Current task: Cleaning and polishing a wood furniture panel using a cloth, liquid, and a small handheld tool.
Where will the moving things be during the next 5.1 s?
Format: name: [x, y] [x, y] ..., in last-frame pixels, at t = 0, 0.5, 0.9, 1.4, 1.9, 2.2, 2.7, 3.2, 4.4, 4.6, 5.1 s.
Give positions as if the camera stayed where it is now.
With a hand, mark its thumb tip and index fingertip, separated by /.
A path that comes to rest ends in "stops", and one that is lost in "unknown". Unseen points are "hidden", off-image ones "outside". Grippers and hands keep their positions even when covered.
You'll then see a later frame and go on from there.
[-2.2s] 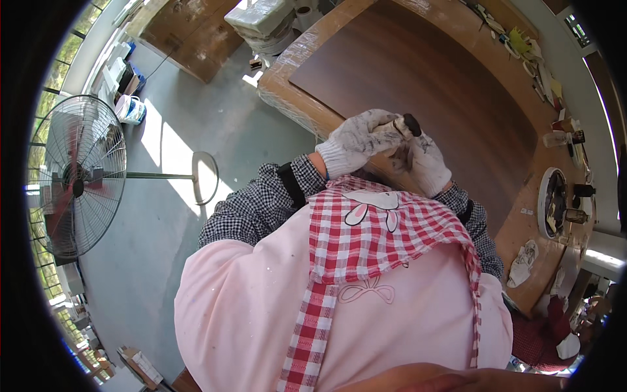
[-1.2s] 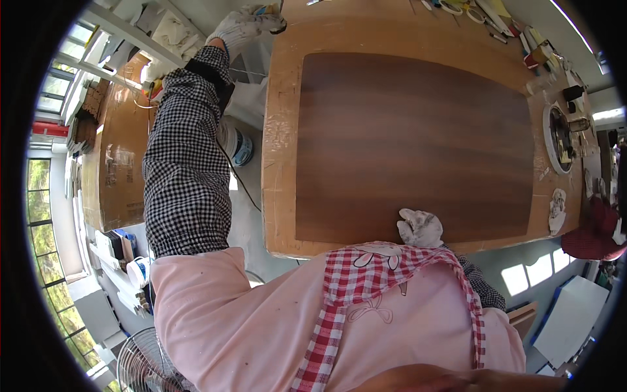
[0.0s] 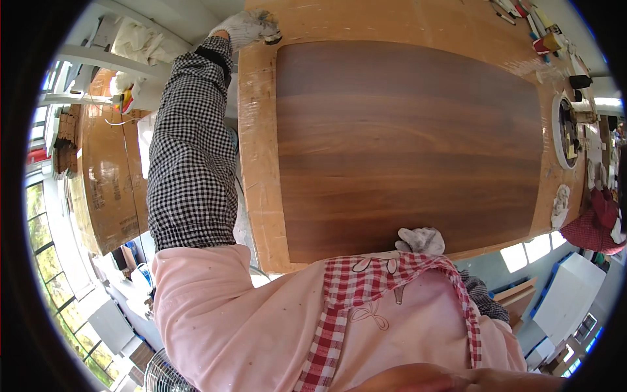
dark-tipped cloth-wrapped applicator: [270, 30] [261, 45] [266, 41] [266, 39] [257, 49] [264, 42] [258, 51] [261, 100] [262, 89] [265, 127] [255, 141]
left hand: [266, 36]/[266, 18] [265, 41]/[263, 31] [262, 37]/[258, 29] [266, 41]/[264, 27] [261, 45]/[259, 39] [261, 44]/[259, 39] [255, 53]/[252, 43] [259, 95]/[255, 87] [258, 92]/[254, 82] [260, 133]/[256, 119] [255, 151]/[246, 133]
right hand: [398, 244]/[403, 239] [397, 244]/[403, 241] [396, 242]/[403, 242] [397, 243]/[403, 242] [397, 243]/[403, 240] [395, 243]/[402, 242] [397, 242]/[403, 242] [398, 242]/[405, 242] [396, 238]/[399, 231] [396, 239]/[400, 229] [395, 234]/[399, 220]

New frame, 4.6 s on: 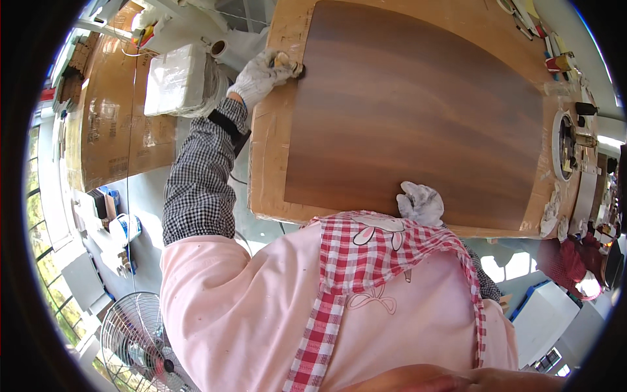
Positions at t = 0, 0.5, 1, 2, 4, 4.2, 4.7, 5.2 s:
dark-tipped cloth-wrapped applicator: [292, 67] [281, 75] [273, 163] [266, 198] [361, 8] [426, 24] [325, 5] [444, 31]
left hand: [287, 69]/[285, 59] [280, 84]/[273, 68] [271, 166]/[268, 145] [270, 206]/[261, 187] [355, 7]/outside [423, 18]/[421, 9] [326, 6]/outside [446, 36]/[444, 30]
right hand: [399, 196]/[405, 186] [399, 191]/[404, 178] [400, 182]/[404, 170] [403, 171]/[409, 159] [390, 215]/[399, 216] [390, 217]/[399, 216] [400, 217]/[408, 216] [399, 217]/[408, 214]

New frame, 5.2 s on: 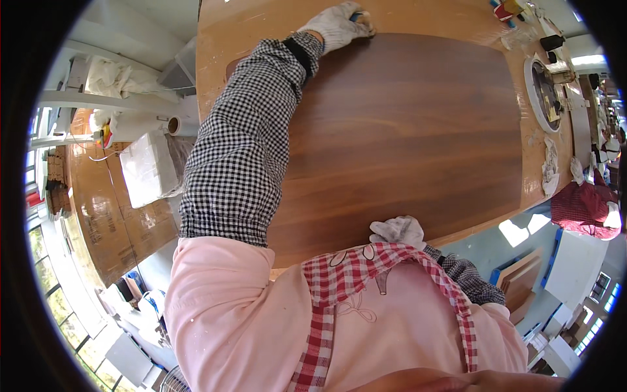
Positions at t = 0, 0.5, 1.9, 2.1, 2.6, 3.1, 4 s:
dark-tipped cloth-wrapped applicator: [364, 23] [356, 196] [497, 31] [468, 25] [366, 24] [262, 47] [413, 26]
left hand: [369, 29]/[366, 20] [358, 204]/[356, 166] [307, 174]/[281, 159] [303, 178]/[281, 159] [280, 171]/[257, 157] [274, 181]/[250, 164] [283, 179]/[259, 162]
right hand: [373, 237]/[381, 232] [387, 215]/[387, 193] [499, 27]/[497, 16] [467, 21]/[466, 13] [363, 18]/[361, 10] [253, 23]/[261, 31] [408, 17]/[406, 11]

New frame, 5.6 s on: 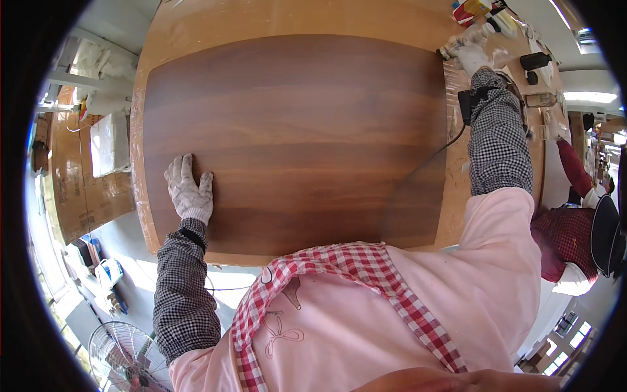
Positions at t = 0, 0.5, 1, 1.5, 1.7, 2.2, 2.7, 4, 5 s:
brown wood panel: [299, 142] [299, 142] [299, 142] [299, 142] [299, 142] [299, 142] [299, 142] [308, 133] [285, 101]
dark-tipped cloth-wrapped applicator: [448, 50] [450, 110] [442, 236] [439, 234] [424, 235] [294, 244] [191, 232] [473, 166] hidden
left hand: [204, 173]/[187, 154] [203, 168]/[186, 151] [203, 157]/[186, 142] [207, 165]/[189, 152] [216, 184]/[199, 168] [177, 235]/[163, 227] [179, 269]/[172, 265] [166, 146]/[150, 143] [99, 134]/[104, 125]
right hand: [451, 53]/[453, 45] [456, 109]/[457, 99] [447, 236]/[449, 229] [430, 239]/[446, 235] [414, 241]/[431, 237] [285, 256]/[286, 251] [188, 248]/[181, 236] [495, 157]/[483, 150] [519, 94]/[519, 87]

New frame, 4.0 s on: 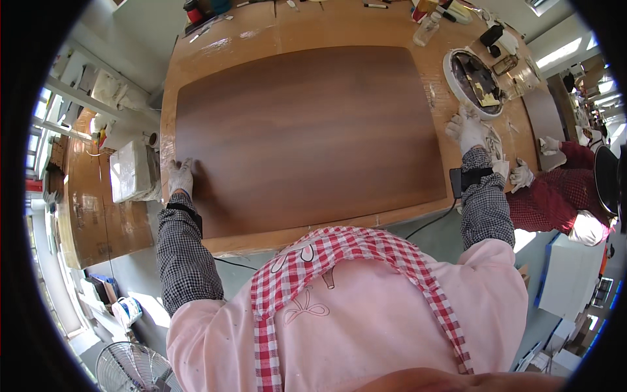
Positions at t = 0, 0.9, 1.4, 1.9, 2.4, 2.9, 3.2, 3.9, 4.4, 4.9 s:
brown wood panel: [309, 137] [284, 106] [237, 86] [270, 198] [287, 197] [284, 206] [277, 194] [291, 174] [333, 181] [333, 181]
dark-tipped cloth-wrapped applicator: [454, 127] hidden hidden hidden [438, 103] stops
small metal scraper blade: [448, 121] [448, 121] [448, 121] [448, 121] [448, 121] [448, 121] [448, 121] [448, 121] [437, 119] [441, 152]
left hand: [187, 160]/[171, 162] [128, 143]/[130, 141] [86, 191]/[84, 184] [120, 293]/[119, 278] [203, 294]/[191, 293] [197, 299]/[202, 282] [178, 254]/[188, 248] [199, 237]/[203, 246] [270, 182]/[246, 174] [267, 183]/[244, 176]
right hand: [467, 110]/[456, 109] [453, 43]/[457, 43] [469, 39]/[485, 36] [467, 112]/[454, 104] [450, 148]/[439, 147] [439, 183]/[436, 185] [424, 186]/[421, 191] [437, 170]/[435, 180] [436, 108]/[445, 107] [437, 155]/[439, 149]

